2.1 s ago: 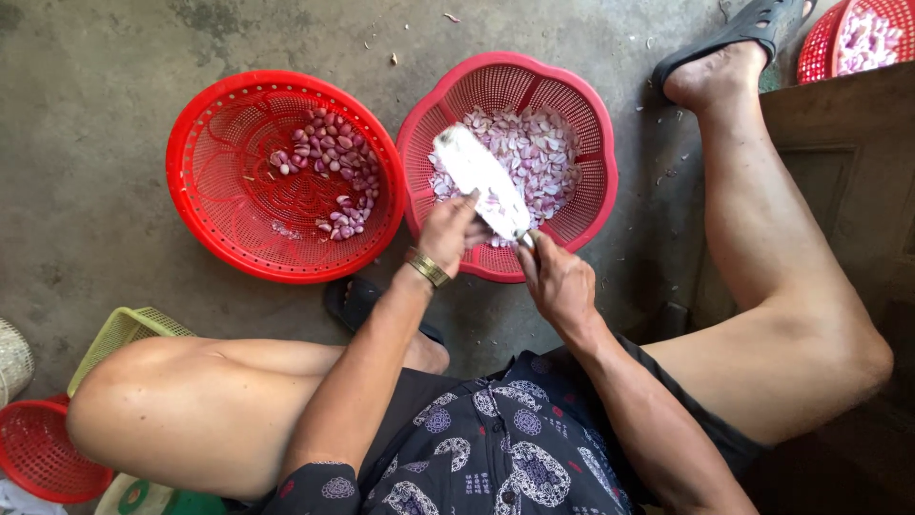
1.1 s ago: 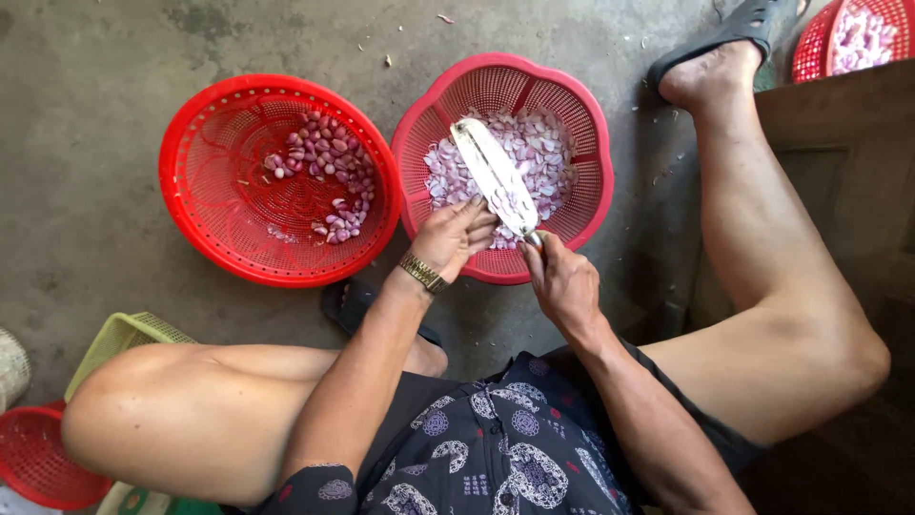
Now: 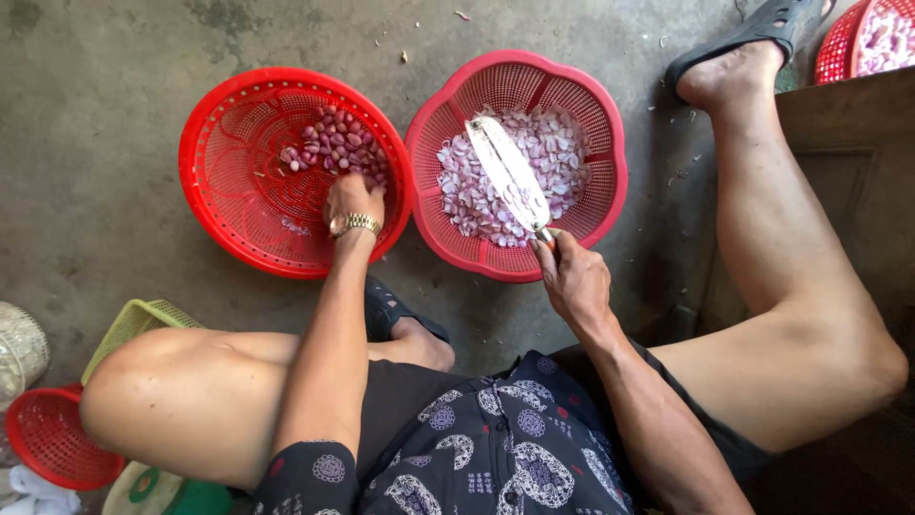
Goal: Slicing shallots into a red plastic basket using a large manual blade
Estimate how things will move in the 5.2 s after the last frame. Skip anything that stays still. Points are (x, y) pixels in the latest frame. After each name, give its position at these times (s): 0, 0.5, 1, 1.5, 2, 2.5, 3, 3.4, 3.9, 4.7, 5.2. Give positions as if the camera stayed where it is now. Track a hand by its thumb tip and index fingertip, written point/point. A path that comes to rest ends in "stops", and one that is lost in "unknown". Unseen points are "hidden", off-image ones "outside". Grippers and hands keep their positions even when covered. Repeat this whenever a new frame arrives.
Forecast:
large metal slicing blade: (509, 175) (506, 179) (503, 177) (482, 214) (488, 203) (497, 187) (491, 200) (517, 166) (526, 159) (515, 167) (511, 168)
left hand: (378, 188)/(373, 188) (373, 211)/(370, 207) (390, 167)/(393, 163) (412, 161)/(432, 164) (458, 170)/(462, 194) (495, 189)/(491, 207) (491, 188)/(488, 185) (516, 209)/(512, 204) (384, 166)/(383, 161) (379, 204)/(374, 200) (379, 157)/(380, 159)
right hand: (538, 245)/(546, 237) (535, 246)/(543, 240) (533, 245)/(542, 239) (525, 274)/(533, 258) (527, 268)/(537, 254) (531, 255)/(542, 245) (531, 267)/(539, 253) (545, 239)/(554, 229) (549, 234)/(559, 233) (540, 239)/(550, 236) (537, 240)/(545, 237)

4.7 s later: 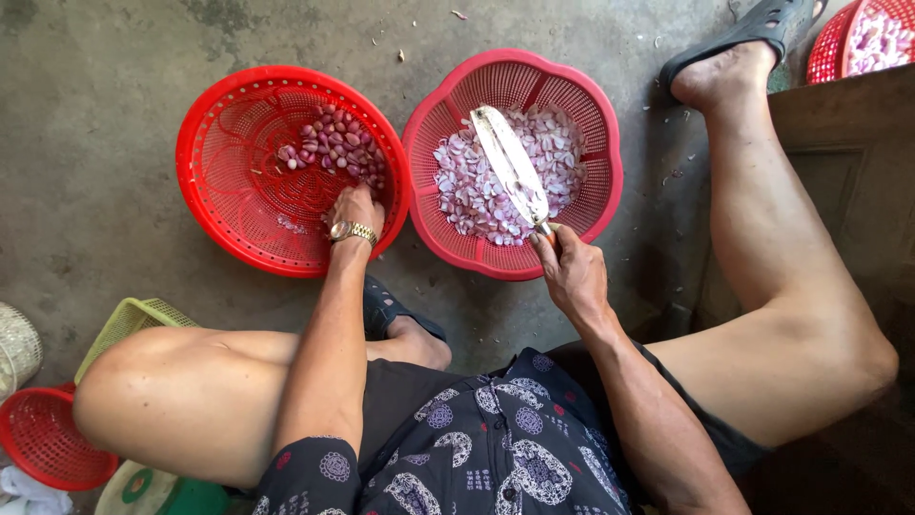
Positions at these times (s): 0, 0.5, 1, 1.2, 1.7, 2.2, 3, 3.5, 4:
large metal slicing blade: (510, 166) (506, 167) (508, 171) (480, 203) (484, 192) (503, 166) (491, 185) (515, 161) (507, 163)
left hand: (376, 204)/(370, 199) (375, 156)/(376, 158) (457, 170)/(470, 187) (441, 173)/(455, 197) (471, 181)/(477, 205) (499, 191)/(504, 207) (492, 180)/(493, 193) (425, 164)/(431, 159) (368, 194)/(364, 197)
right hand: (536, 238)/(545, 235) (533, 238)/(541, 236) (534, 243)/(544, 231) (519, 266)/(530, 250) (520, 259)/(530, 247) (534, 237)/(543, 227) (523, 254)/(534, 240) (540, 236)/(550, 228) (533, 235)/(542, 225)

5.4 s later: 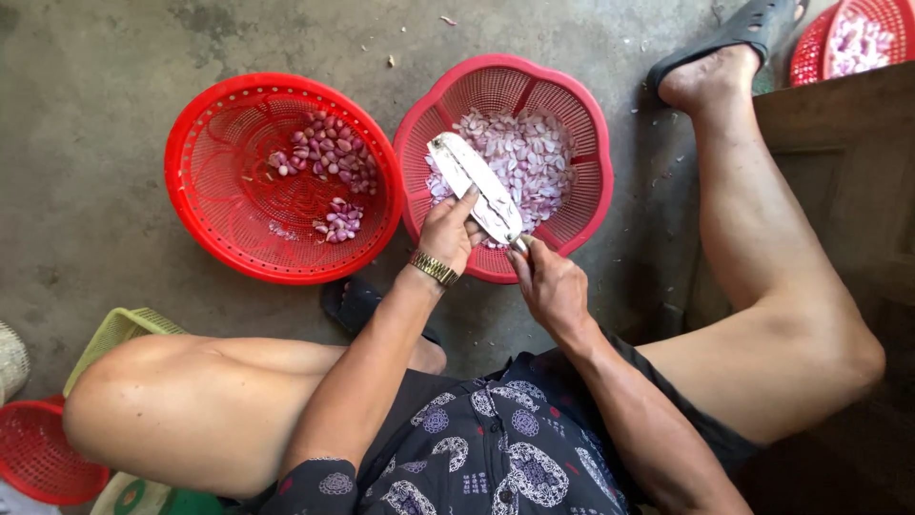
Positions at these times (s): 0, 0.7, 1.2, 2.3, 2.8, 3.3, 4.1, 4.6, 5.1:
large metal slicing blade: (476, 189) (500, 161) (506, 156) (477, 190) (491, 171) (481, 184) (500, 165) (495, 168) (468, 202)
left hand: (478, 185)/(475, 201) (480, 232)/(483, 238) (470, 195)/(475, 202) (478, 183)/(478, 190) (499, 202)/(497, 208) (481, 181)/(487, 201) (343, 200)/(339, 203) (410, 158)/(420, 157) (449, 181)/(454, 196)
right hand: (511, 254)/(523, 242) (526, 237)/(534, 226) (531, 233)/(539, 226) (516, 257)/(526, 242) (522, 241)/(532, 229) (514, 250)/(526, 237) (524, 237)/(533, 234) (523, 240)/(532, 235) (509, 265)/(519, 245)

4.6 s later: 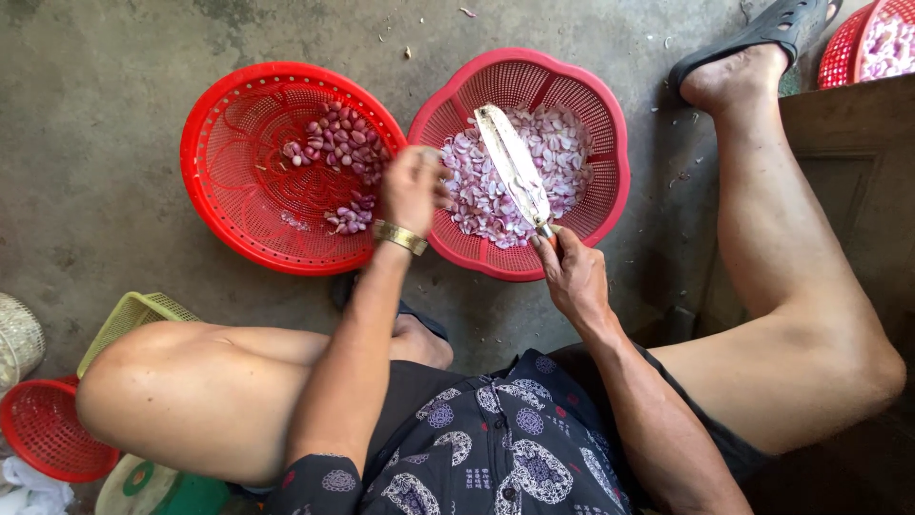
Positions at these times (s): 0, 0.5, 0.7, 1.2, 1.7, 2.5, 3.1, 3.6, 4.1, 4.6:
large metal slicing blade: (513, 166) (485, 199) (500, 174) (500, 179) (501, 179) (518, 161) (503, 172) (510, 166) (498, 180) (499, 180)
left hand: (428, 153)/(438, 152) (466, 178)/(471, 193) (504, 187)/(507, 210) (502, 190)/(501, 204) (500, 190)/(505, 205) (371, 201)/(364, 194) (463, 167)/(466, 176) (509, 195)/(514, 225) (496, 183)/(498, 197) (483, 186)/(486, 206)
right hand: (538, 240)/(547, 235) (523, 265)/(534, 245) (533, 245)/(544, 230) (533, 249)/(544, 235) (534, 249)/(548, 234) (542, 236)/(552, 227) (531, 243)/(543, 231) (538, 240)/(549, 227) (532, 251)/(541, 238) (530, 252)/(537, 252)

